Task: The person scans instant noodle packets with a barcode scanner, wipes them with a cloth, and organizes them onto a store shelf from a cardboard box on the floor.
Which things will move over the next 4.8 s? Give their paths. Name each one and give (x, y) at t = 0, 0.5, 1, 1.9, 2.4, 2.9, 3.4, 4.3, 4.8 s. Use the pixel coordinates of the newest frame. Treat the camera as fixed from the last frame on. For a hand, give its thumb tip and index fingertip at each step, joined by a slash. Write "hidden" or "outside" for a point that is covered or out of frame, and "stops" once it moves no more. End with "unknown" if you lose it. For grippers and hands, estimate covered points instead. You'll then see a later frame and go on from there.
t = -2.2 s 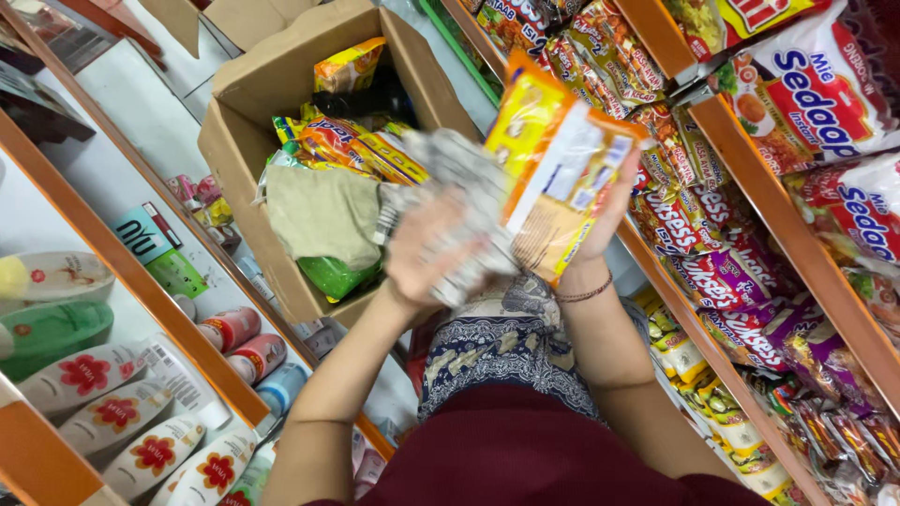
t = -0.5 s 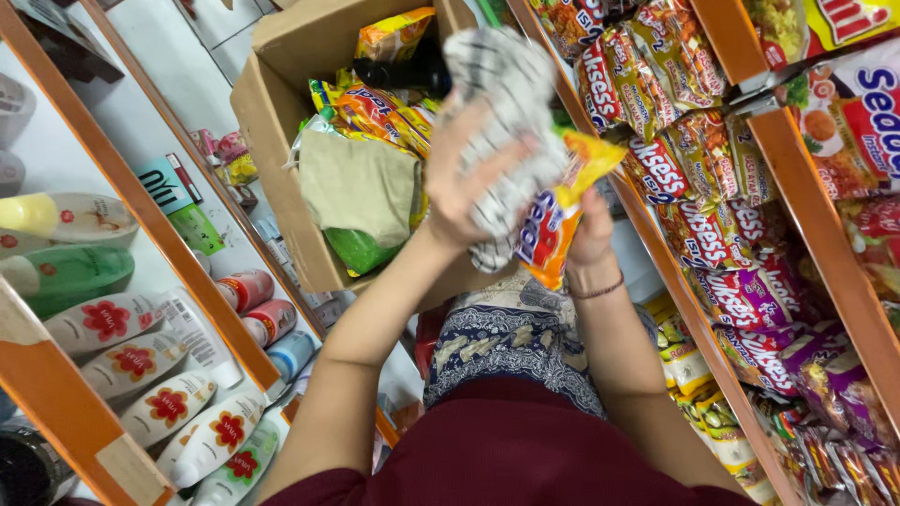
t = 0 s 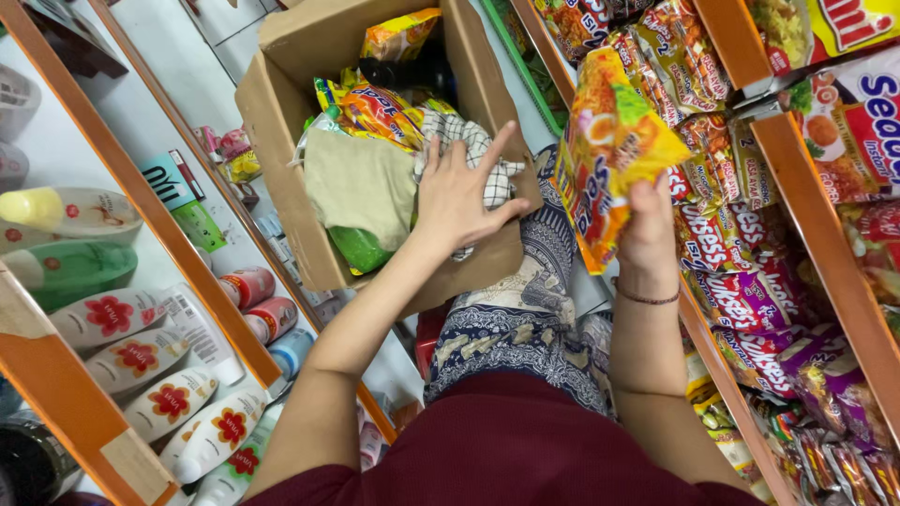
yellow Mie Sedaap noodle packet: (607, 157) (534, 163) (548, 156) (575, 140) (571, 131) (597, 122) (608, 120) (586, 123) (552, 121)
black barcode scanner: (411, 74) (411, 74) (411, 74) (421, 77) (450, 47) (508, 121) (541, 156) (460, 77) (434, 62)
left hand: (519, 201)/(503, 124) (511, 157)/(509, 119) (478, 135)/(496, 130) (455, 84)/(444, 87) (433, 98)/(413, 52) (518, 181)/(506, 153) (536, 219)/(527, 187) (475, 106)/(451, 98) (535, 95)/(516, 35)
right hand: (642, 182)/(629, 113) (486, 231)/(506, 144) (610, 161)/(617, 86) (590, 151)/(594, 127) (586, 142)/(589, 117) (598, 141)/(607, 114) (611, 144)/(622, 116) (567, 161)/(600, 131) (554, 169)/(546, 155)

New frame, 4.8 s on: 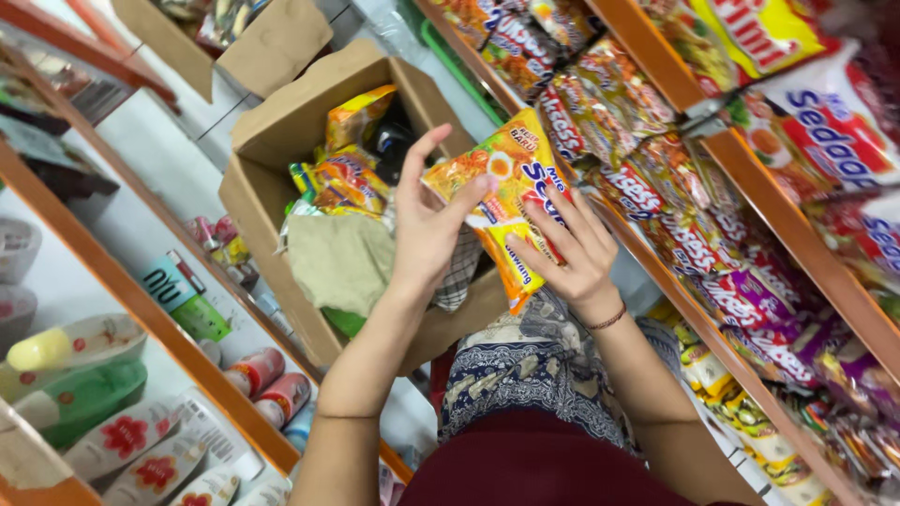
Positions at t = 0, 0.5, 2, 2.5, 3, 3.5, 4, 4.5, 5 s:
yellow Mie Sedaap noodle packet: (509, 201) (592, 190) outside outside outside outside stops
yellow Mie Sedaap noodle packet: (359, 117) (359, 117) (359, 117) (359, 117) (359, 117) (359, 117) (359, 117) (346, 81) (348, 102)
left hand: (485, 184)/(452, 131) (559, 195)/(542, 141) outside outside outside outside (543, 170)/(541, 129) (328, 110)/(310, 83) (333, 128)/(325, 127)
right hand: (524, 239)/(512, 231) (601, 258)/(643, 205) outside outside outside outside (597, 130)/(628, 94) (383, 128)/(373, 101) (377, 122)/(371, 126)

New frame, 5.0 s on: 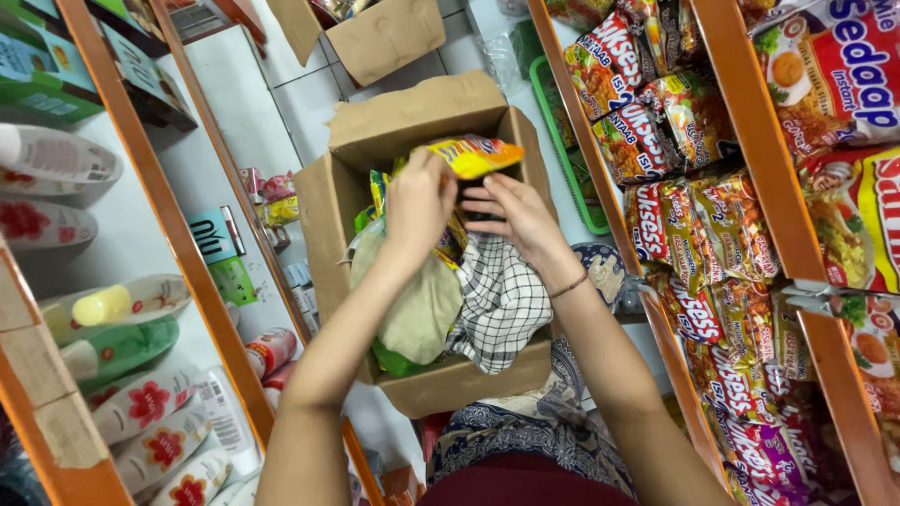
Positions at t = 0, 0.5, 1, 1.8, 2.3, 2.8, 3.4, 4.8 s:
yellow Mie Sedaap noodle packet: (471, 156) (514, 201) (575, 256) (669, 328) (861, 356) outside outside hidden
left hand: (451, 179)/(443, 176) (481, 256)/(460, 222) (511, 231)/(515, 223) (642, 293)/(614, 296) (802, 457)/(813, 360) outside unknown
right hand: (490, 182)/(478, 179) (529, 229)/(527, 198) (667, 265)/(646, 257) (737, 391)/(749, 322) (887, 470)/outside outside outside (687, 283)/(709, 282)

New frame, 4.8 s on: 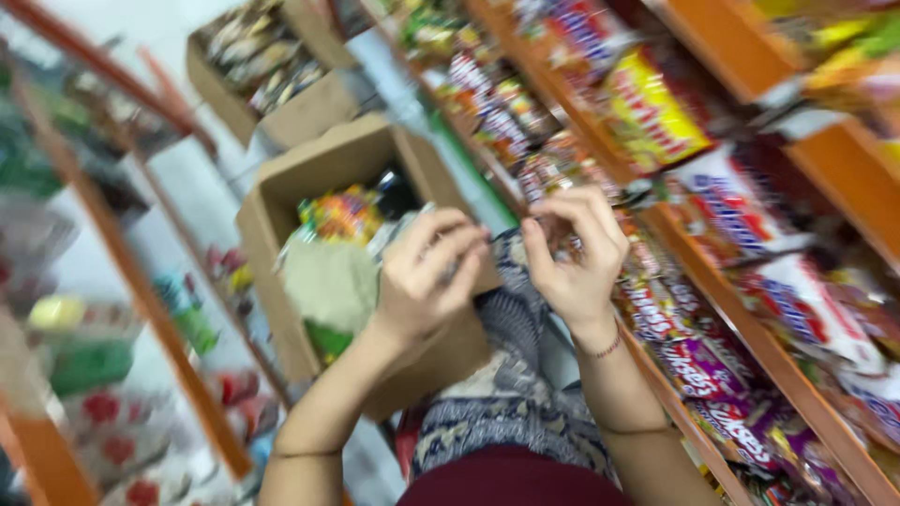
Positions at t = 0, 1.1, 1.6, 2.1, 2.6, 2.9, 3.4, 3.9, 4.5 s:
yellow Mie Sedaap noodle packet: hidden (355, 196) (356, 190) (337, 188) (451, 254) (542, 251) (660, 340) (777, 427) (734, 419)
pale green cloth: (330, 282) (289, 252) (266, 236) (264, 228) (383, 216) (477, 230) (644, 337) (680, 447) (629, 367)
left hand: (476, 248)/(477, 231) (294, 269)/(270, 238) (256, 257)/(261, 226) (287, 261)/(256, 243) (422, 263)/(394, 202) (491, 290)/(482, 216) (623, 383)/(662, 320) (648, 484)/(708, 480) (649, 429)/(649, 383)
right hand: (530, 217)/(540, 209) (355, 212)/(379, 200) (363, 208)/(379, 195) (353, 193)/(357, 188) (449, 229)/(433, 207) (542, 250)/(520, 223) (686, 349)/(639, 308) (856, 479)/(829, 406) (847, 502)/(807, 419)

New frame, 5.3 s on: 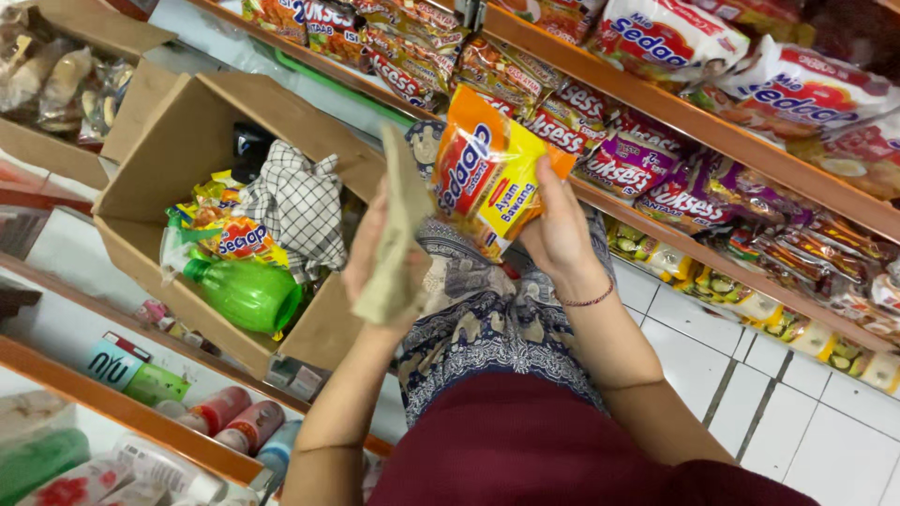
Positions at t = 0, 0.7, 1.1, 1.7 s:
yellow Mie Sedaap noodle packet: (492, 171) (441, 151) (457, 133) (475, 135)
white checkered cloth: (298, 204) (298, 204) (298, 204) (367, 160)
pale green cloth: (395, 232) (441, 222) (293, 247) (283, 273)
left hand: (437, 259)/(397, 208) (474, 256)/(476, 218) (354, 253)/(281, 227) (377, 191)/(345, 152)
right hand: (545, 160)/(512, 144) (509, 122)/(453, 120) (532, 86)/(475, 77) (509, 119)/(479, 107)

